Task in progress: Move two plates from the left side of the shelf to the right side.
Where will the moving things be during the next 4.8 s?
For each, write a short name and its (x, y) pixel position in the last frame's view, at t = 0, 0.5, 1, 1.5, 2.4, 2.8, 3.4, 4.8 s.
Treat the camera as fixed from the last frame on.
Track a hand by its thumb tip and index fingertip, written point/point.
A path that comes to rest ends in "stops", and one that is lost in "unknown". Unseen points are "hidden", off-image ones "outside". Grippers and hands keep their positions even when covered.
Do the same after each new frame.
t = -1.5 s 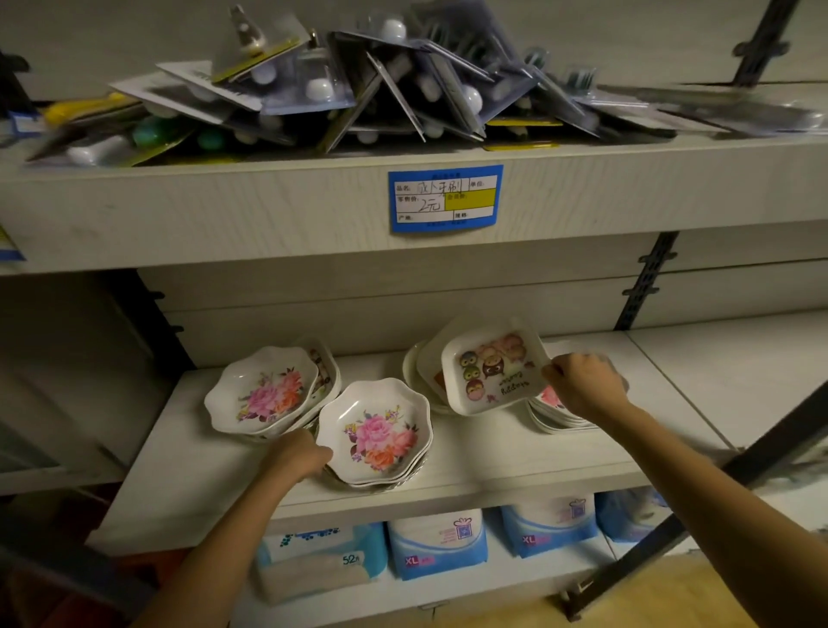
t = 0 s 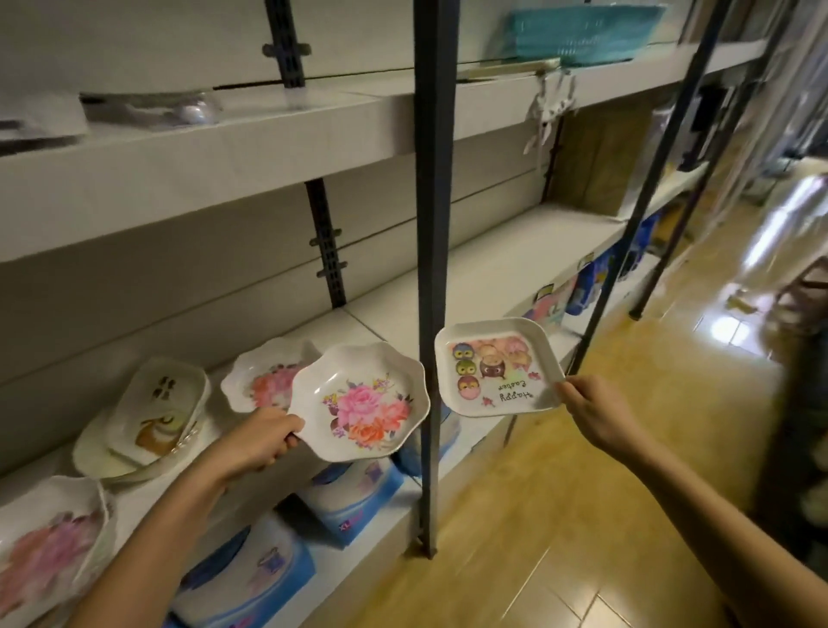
scalloped white plate with pink and orange flowers: (360, 401) (488, 350) (502, 290) (456, 289) (430, 291) stops
square plate with cartoon owls: (498, 368) (598, 314) (577, 258) (512, 249) (473, 267) stops
left hand: (300, 421)/(296, 437) (456, 362)/(464, 371) (490, 300)/(498, 311) (452, 297)/(466, 305) (424, 300)/(441, 304) (451, 283)/(461, 291) (459, 364)/(459, 384) (149, 463)/(154, 480)
right hand: (553, 375)/(558, 409) (648, 323)/(646, 346) (614, 260)/(614, 280) (542, 243)/(546, 256) (503, 257)/(503, 267) (503, 242)/(499, 247) (490, 301)/(475, 310) (318, 350)/(333, 350)

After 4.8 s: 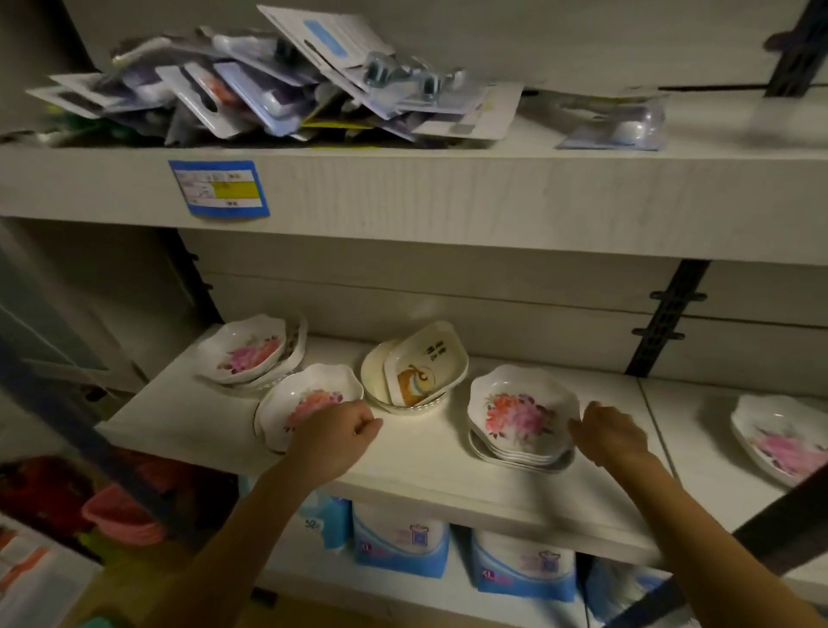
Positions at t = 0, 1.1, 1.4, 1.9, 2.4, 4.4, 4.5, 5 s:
scalloped white plate with pink and orange flowers: (523, 410) (551, 401) (549, 413) (558, 451) (706, 622) (820, 432) (796, 433) (786, 433)
square plate with food drawing and Chinese characters: (426, 364) (424, 366) (424, 366) (423, 370) (508, 471) outside outside outside
left hand: (382, 415)/(374, 433) (413, 365)/(381, 359) (401, 367)/(397, 367) (380, 356)/(386, 353) (459, 433)/(465, 430) outside outside outside
right hand: (572, 416)/(588, 426) (615, 406)/(613, 436) (614, 416)/(611, 447) (623, 483)/(618, 521) outside outside outside outside

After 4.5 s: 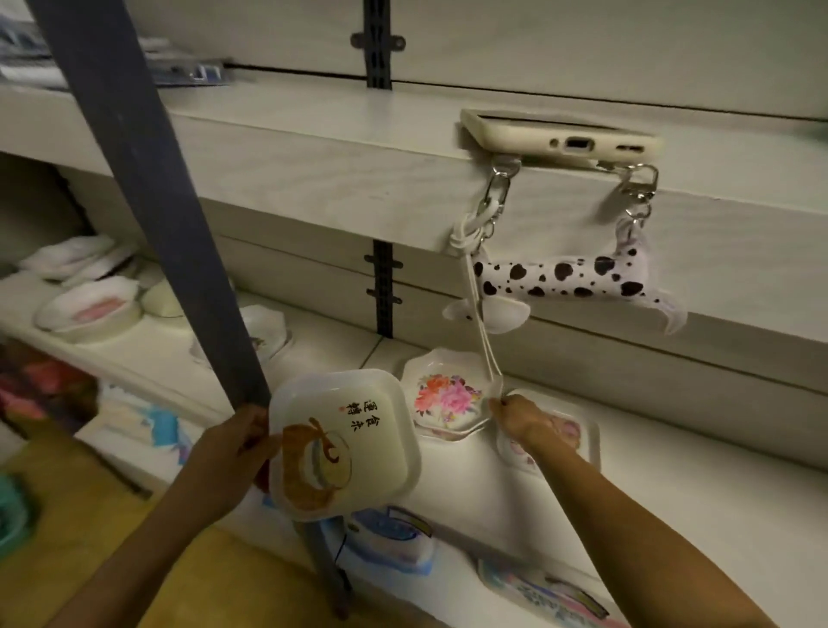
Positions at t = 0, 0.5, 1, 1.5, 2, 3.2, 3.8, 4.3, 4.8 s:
square plate with food drawing and Chinese characters: (344, 443) (420, 420) (528, 427) (545, 431) (551, 428) stops
left hand: (278, 430)/(281, 433) (369, 412)/(369, 407) (500, 401)/(495, 401) (523, 400)/(508, 395) (470, 422)/(465, 407) outside (68, 328)/(83, 324) (102, 288)/(114, 290) (148, 274)/(152, 272)
right hand: (492, 397)/(496, 413) (532, 430)/(535, 446) (683, 531)/(674, 539) (705, 538)/(696, 541) (603, 492)/(600, 496) (139, 443)/(153, 438) (231, 331)/(260, 345) (261, 345)/(271, 358) (235, 331)/(240, 349)

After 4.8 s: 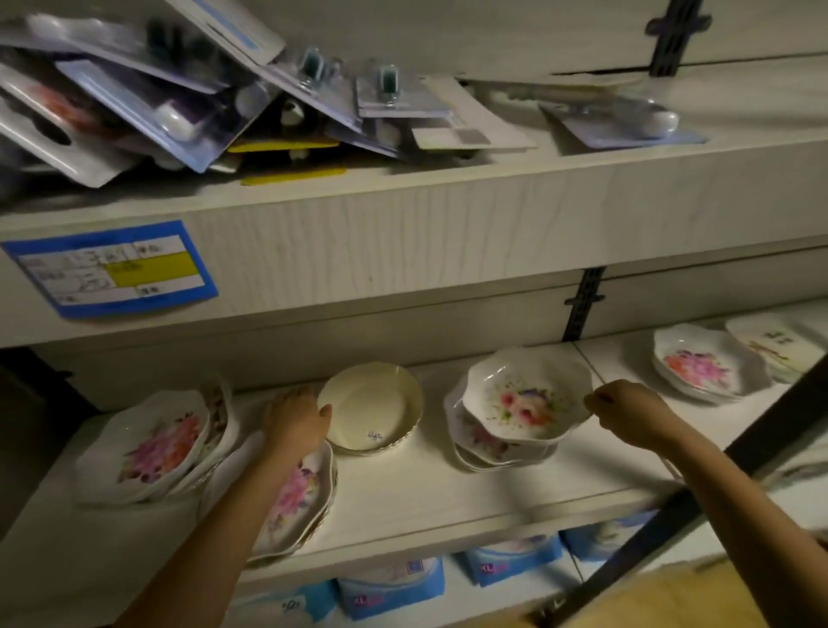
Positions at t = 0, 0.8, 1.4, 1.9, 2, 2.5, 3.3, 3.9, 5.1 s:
scalloped white plate with multicolored bouquet: (527, 396) (550, 421) (680, 536) outside outside outside outside (712, 355) (712, 360)
round cream dish with dark rim: (370, 407) (367, 392) (465, 435) (747, 584) outside outside outside outside outside
left hand: (326, 400)/(309, 397) (317, 370)/(310, 390) (399, 404)/(389, 428) (637, 520)/(641, 574) (700, 552)/(730, 621) outside outside outside (768, 340)/(794, 352)
right hand: (586, 397)/(588, 415) (613, 435)/(616, 463) (781, 585)/outside outside outside outside outside (772, 346)/(757, 357) outside

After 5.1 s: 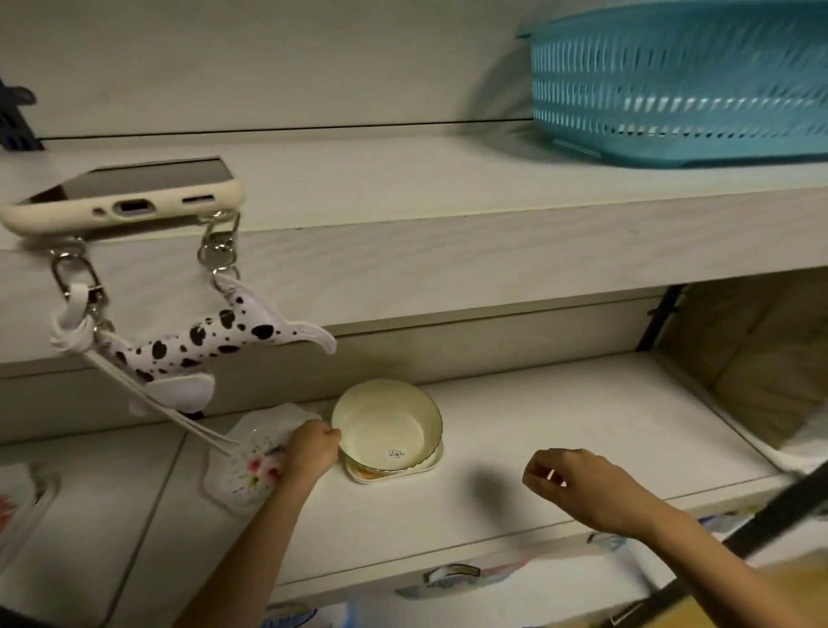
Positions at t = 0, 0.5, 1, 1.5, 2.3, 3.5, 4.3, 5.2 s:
round cream dish with dark rim: (387, 425) (447, 400) (500, 415) (516, 409) stops
scalloped white plate with pink and orange flowers: (13, 508) (13, 508) (13, 508) (13, 508) (13, 508) outside outside outside
left hand: (333, 431)/(332, 449) (395, 412)/(402, 427) (459, 420)/(466, 447) (315, 525)/(307, 540) outside outside outside outside
right hand: (520, 472)/(519, 476) (564, 473)/(559, 483) (619, 483)/(614, 490) (407, 505)/(411, 514) outside outside outside outside

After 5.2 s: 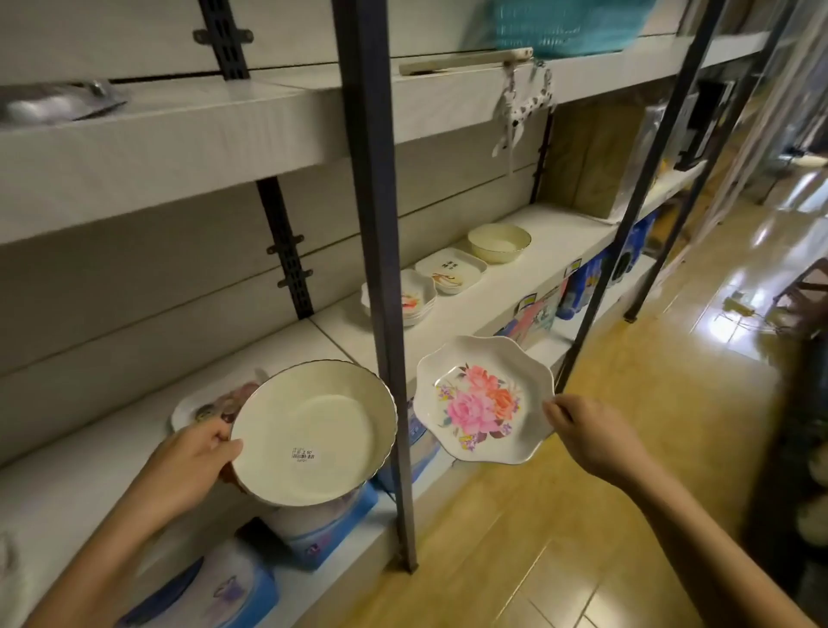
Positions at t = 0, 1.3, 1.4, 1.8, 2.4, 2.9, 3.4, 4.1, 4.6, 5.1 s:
scalloped white plate with pink and orange flowers: (484, 399) (505, 256) (483, 256) (409, 281) (404, 286) stops
round cream dish with dark rim: (313, 433) (439, 345) (434, 347) (416, 360) (420, 323) (463, 266) (463, 272) (465, 259) (465, 259) hidden
left hand: (247, 437)/(239, 459) (433, 323)/(441, 330) (433, 326)/(445, 327) (432, 341)/(447, 334) (441, 293)/(452, 293) (489, 239)/(498, 240) (495, 233)/(487, 241) (490, 264)/(492, 270) (448, 391)/(448, 400) (333, 518)/(335, 532)
right hand: (545, 396)/(560, 428) (537, 247)/(542, 267) (514, 245)/(519, 263) (437, 261)/(439, 274) (480, 249)/(483, 259) (578, 208)/(578, 220) (583, 197)/(580, 212) (520, 235)/(518, 244) (469, 323)/(458, 333) (369, 412)/(359, 417)

